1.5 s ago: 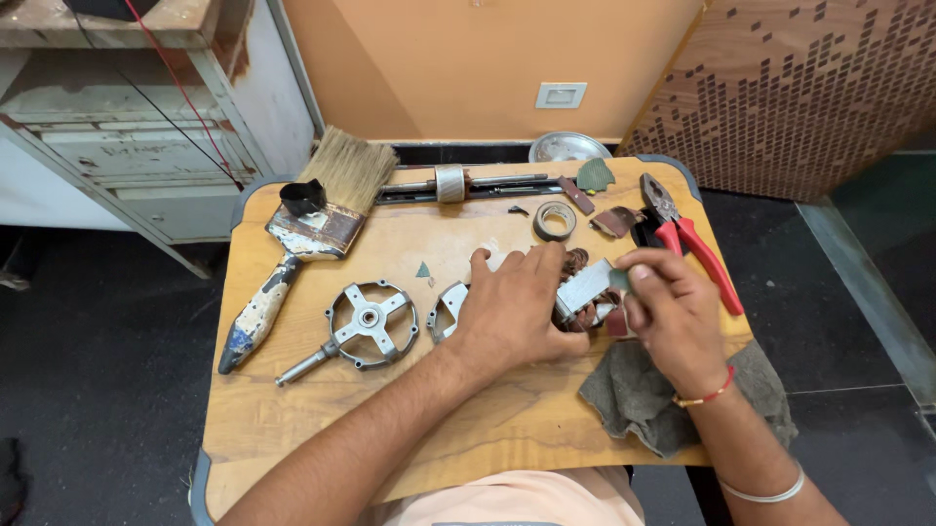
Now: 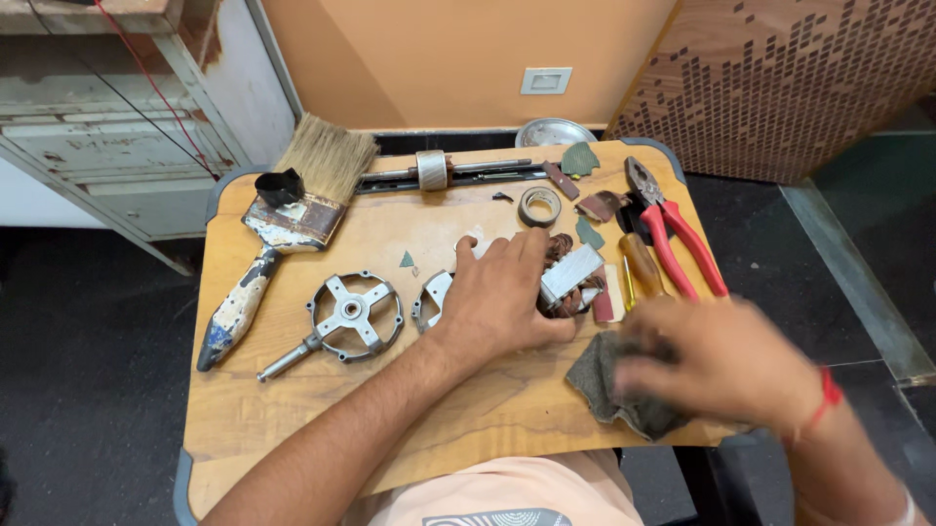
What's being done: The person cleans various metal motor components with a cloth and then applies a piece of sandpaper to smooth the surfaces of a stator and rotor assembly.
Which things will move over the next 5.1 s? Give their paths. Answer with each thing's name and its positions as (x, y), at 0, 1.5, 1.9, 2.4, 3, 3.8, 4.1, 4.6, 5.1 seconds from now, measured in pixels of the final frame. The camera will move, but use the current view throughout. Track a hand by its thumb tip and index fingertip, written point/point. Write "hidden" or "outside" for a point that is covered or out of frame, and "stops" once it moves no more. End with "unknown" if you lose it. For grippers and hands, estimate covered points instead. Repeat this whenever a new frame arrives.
red sandpaper piece: (605, 298) (605, 298) (604, 297) (642, 253) (636, 270) (597, 273) (582, 258) (575, 255) (569, 257)
left hand: (563, 330)/(537, 245) (561, 328)/(537, 248) (555, 326)/(540, 237) (567, 318)/(536, 209) (536, 223)/(535, 223) (569, 272)/(584, 241) (579, 278)/(582, 243) (566, 258)/(574, 242) (560, 243)/(561, 245)
right hand: (622, 372)/(625, 326) (645, 366)/(640, 356) (605, 301)/(624, 287) (660, 262)/(641, 266) (678, 271)/(667, 287) (606, 292)/(614, 288) (593, 278)/(617, 253) (578, 273)/(582, 243) (590, 273)/(602, 229)

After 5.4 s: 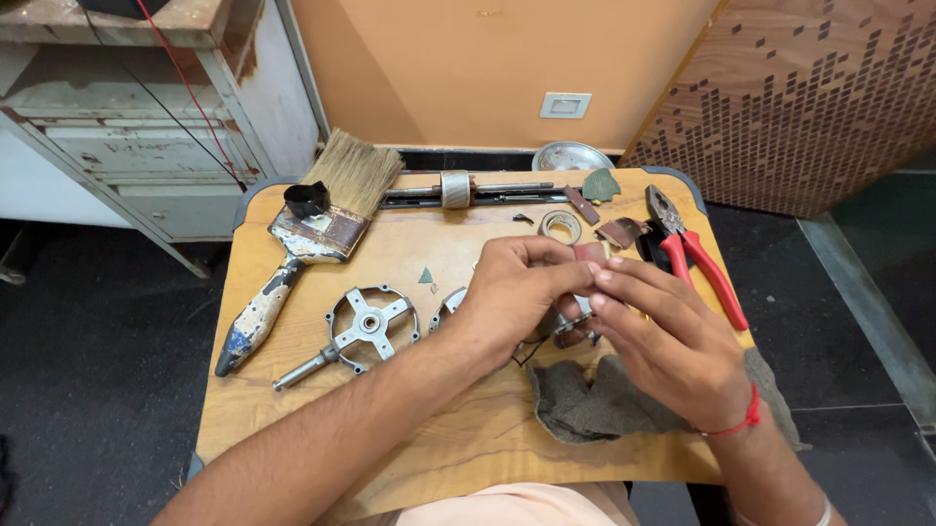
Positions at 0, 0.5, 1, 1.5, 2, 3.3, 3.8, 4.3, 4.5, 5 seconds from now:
red sandpaper piece: (591, 259) (591, 281) (592, 271) (579, 300) (606, 273) (579, 283) (574, 290) (572, 290) (580, 285) (571, 303)
left hand: (590, 267)/(590, 273) (576, 362)/(574, 271) (566, 355)/(555, 258) stops
right hand: (589, 321)/(593, 298) (588, 327)/(583, 314) (599, 322)/(588, 310) (591, 338)/(574, 322) (605, 323)/(590, 300) (592, 333)/(572, 322) (595, 337)/(580, 328) (591, 340)/(575, 326) (592, 331)/(578, 318) (592, 349)/(576, 339)

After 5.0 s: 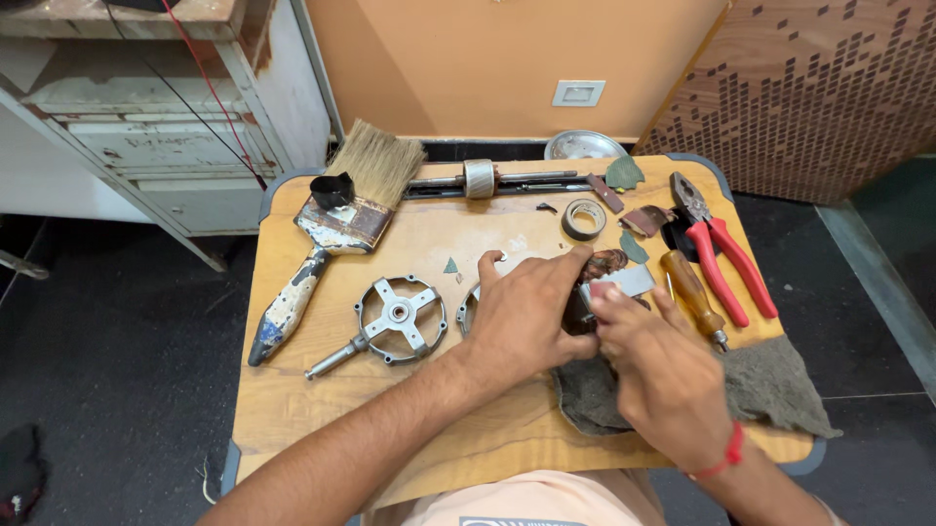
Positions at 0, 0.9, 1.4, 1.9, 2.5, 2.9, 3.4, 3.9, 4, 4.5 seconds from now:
red sandpaper piece: (601, 291) (603, 264) (601, 287) (594, 280) (598, 284) (601, 290) (605, 280) (609, 271) (614, 288) (613, 264)
left hand: (591, 349)/(584, 249) (592, 348)/(584, 250) (588, 346)/(582, 250) (590, 340)/(587, 250) (591, 339)/(590, 258) (590, 342)/(590, 262) (598, 339)/(591, 256) (594, 340)/(589, 260) (593, 342)/(589, 259) (596, 340)/(591, 267)
right hand: (622, 335)/(606, 326) (624, 315)/(605, 296) (627, 325)/(609, 320) (635, 327)/(613, 318) (635, 329)/(622, 324) (632, 333)/(615, 322) (647, 312)/(633, 304) (637, 321)/(621, 312) (637, 330)/(624, 326) (635, 309)/(618, 290)

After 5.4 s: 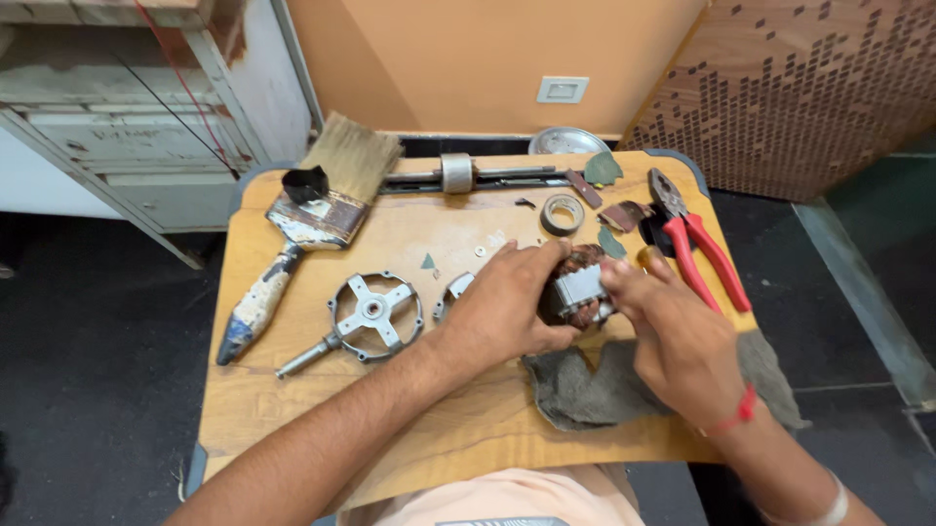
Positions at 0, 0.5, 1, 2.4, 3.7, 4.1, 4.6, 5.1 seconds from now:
red sandpaper piece: (601, 256) (607, 255) (611, 277) hidden (591, 259) (594, 262) (597, 265) (581, 288)
right hand: (630, 296)/(612, 279) (622, 298)/(610, 281) (573, 357)/(606, 287) (541, 336)/(609, 242) (529, 352)/(597, 259) (543, 334)/(607, 244) (540, 356)/(595, 264) (591, 319)/(583, 298)

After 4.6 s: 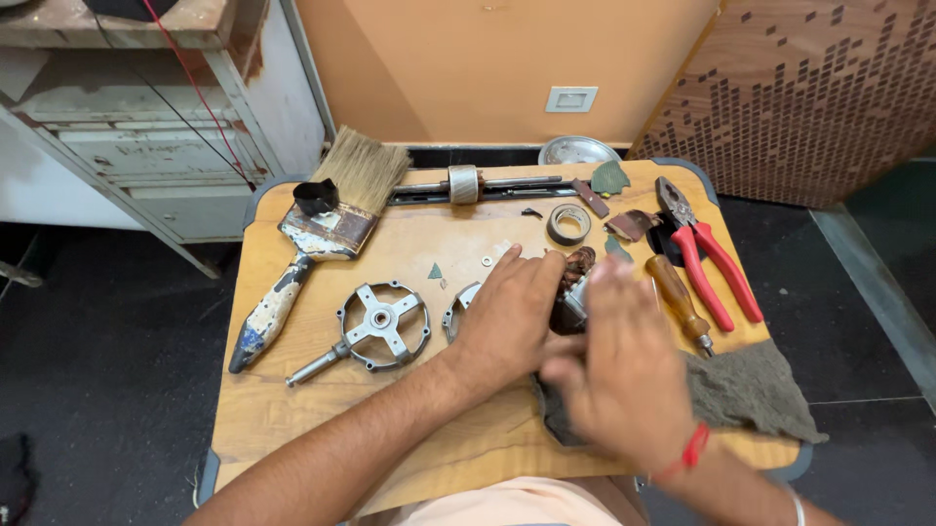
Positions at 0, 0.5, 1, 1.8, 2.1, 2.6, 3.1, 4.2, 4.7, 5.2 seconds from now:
red sandpaper piece: (598, 275) (583, 298) (589, 287) (592, 267) (592, 265) (614, 258) (579, 283) (570, 290) (577, 293) (599, 286)
right hand: (542, 366)/(597, 274) (593, 329)/(585, 308) (580, 322)/(581, 299) (581, 308)/(579, 299) (583, 302)/(583, 294) (597, 294)/(601, 293) (581, 306)/(579, 301) (583, 311)/(579, 304) (580, 317)/(580, 311) (593, 317)/(595, 316)

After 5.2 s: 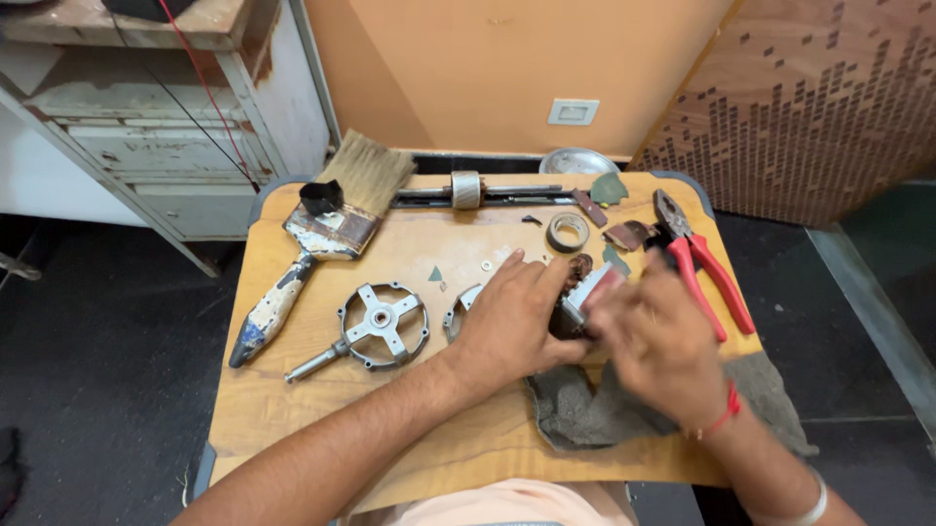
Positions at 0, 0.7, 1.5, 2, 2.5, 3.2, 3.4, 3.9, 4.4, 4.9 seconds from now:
red sandpaper piece: (603, 289) (588, 271) (582, 286) (594, 273) hidden hidden hidden (592, 272) (613, 257) (595, 286)
right hand: (595, 320)/(598, 318) (592, 296)/(589, 290) (576, 319)/(575, 314) (597, 296)/(594, 291) (590, 296)/(594, 292) (593, 291)/(595, 285) (594, 289)/(595, 279) (595, 300)/(596, 298) (605, 288)/(602, 285) (597, 305)/(598, 302)

